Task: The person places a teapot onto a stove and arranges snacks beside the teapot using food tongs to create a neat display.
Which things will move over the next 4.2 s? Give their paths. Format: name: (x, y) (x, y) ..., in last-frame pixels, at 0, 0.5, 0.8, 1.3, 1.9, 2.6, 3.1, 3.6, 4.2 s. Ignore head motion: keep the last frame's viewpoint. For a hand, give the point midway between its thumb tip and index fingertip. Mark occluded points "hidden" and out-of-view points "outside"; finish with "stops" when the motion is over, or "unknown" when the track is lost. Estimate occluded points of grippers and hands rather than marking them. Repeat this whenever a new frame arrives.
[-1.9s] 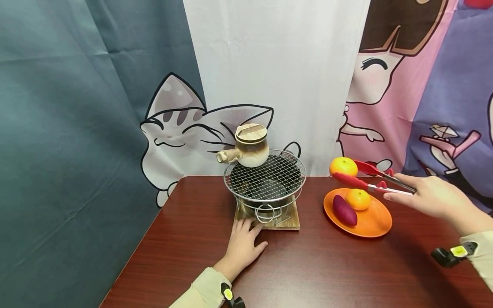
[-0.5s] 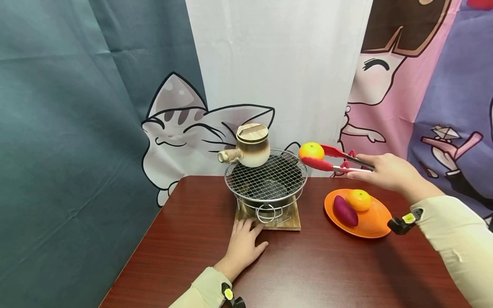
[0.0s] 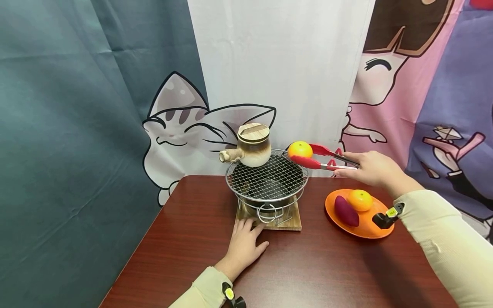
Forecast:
red-tipped metal tongs: (327, 160) (318, 160) (314, 162) (313, 163) (329, 161) (374, 175) (390, 192) (392, 203) (390, 210)
orange mandarin: (300, 152) (292, 154) (288, 156) stops
right hand: (339, 162) (329, 162) (325, 164) (324, 164) (341, 163) (390, 179) (407, 198) (413, 210) (409, 215)

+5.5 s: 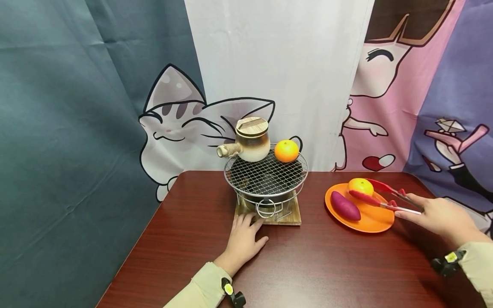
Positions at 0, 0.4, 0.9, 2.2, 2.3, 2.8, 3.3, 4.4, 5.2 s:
red-tipped metal tongs: (388, 199) (389, 193) (389, 189) (371, 178) (370, 177) (362, 174) (354, 173) (328, 172) (320, 174)
orange mandarin: (360, 189) (360, 184) (359, 180) (336, 167) (334, 166) (325, 164) (316, 162) (293, 166) (287, 169)
right hand: (407, 205) (408, 199) (407, 194) (385, 181) (384, 180) (376, 178) (367, 175) (341, 176) (333, 177)

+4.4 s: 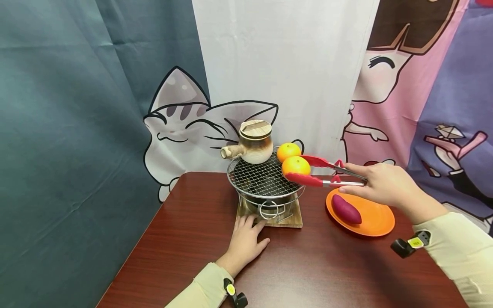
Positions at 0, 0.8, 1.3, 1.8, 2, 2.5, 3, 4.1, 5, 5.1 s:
red-tipped metal tongs: (330, 175) (322, 176) (329, 175) (361, 182) (369, 191) (377, 207) (376, 217) (377, 217) (377, 196) (376, 194)
purple sweet potato: (347, 210) (347, 210) (347, 210) (347, 210) (347, 210) (347, 210) (347, 210) (348, 206) (344, 183) (343, 181)
right hand: (343, 179) (336, 180) (342, 179) (376, 187) (387, 196) (396, 212) (395, 222) (392, 223) (393, 200) (393, 198)

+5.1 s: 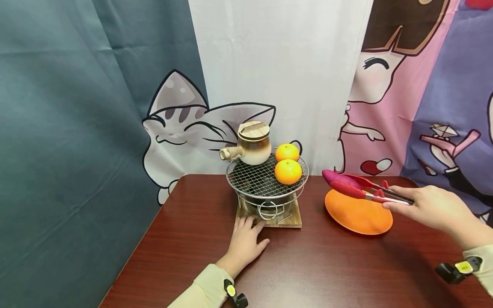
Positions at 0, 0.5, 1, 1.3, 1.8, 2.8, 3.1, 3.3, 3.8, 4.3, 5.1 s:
red-tipped metal tongs: (374, 192) (370, 183) (359, 172) (350, 167) (334, 161) (296, 165) (286, 169) (281, 171) (277, 175) (277, 175) (285, 163)
purple sweet potato: (340, 181) (335, 173) (322, 162) (314, 156) (299, 151) (265, 158) (257, 164) (255, 167) (253, 175) stops
right hand: (390, 196) (386, 188) (374, 176) (366, 171) (350, 165) (310, 168) (299, 170) (294, 172) (289, 176) (289, 175) (297, 162)

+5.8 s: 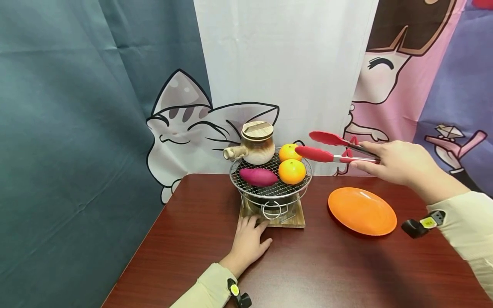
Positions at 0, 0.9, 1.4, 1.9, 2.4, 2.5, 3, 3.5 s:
red-tipped metal tongs: (342, 151) (390, 160) (418, 168) (427, 179) (420, 199) (420, 201) (417, 208) (416, 210)
right hand: (357, 153) (411, 166) (439, 177) (447, 194) (439, 211) (438, 213) (432, 218) (434, 223)

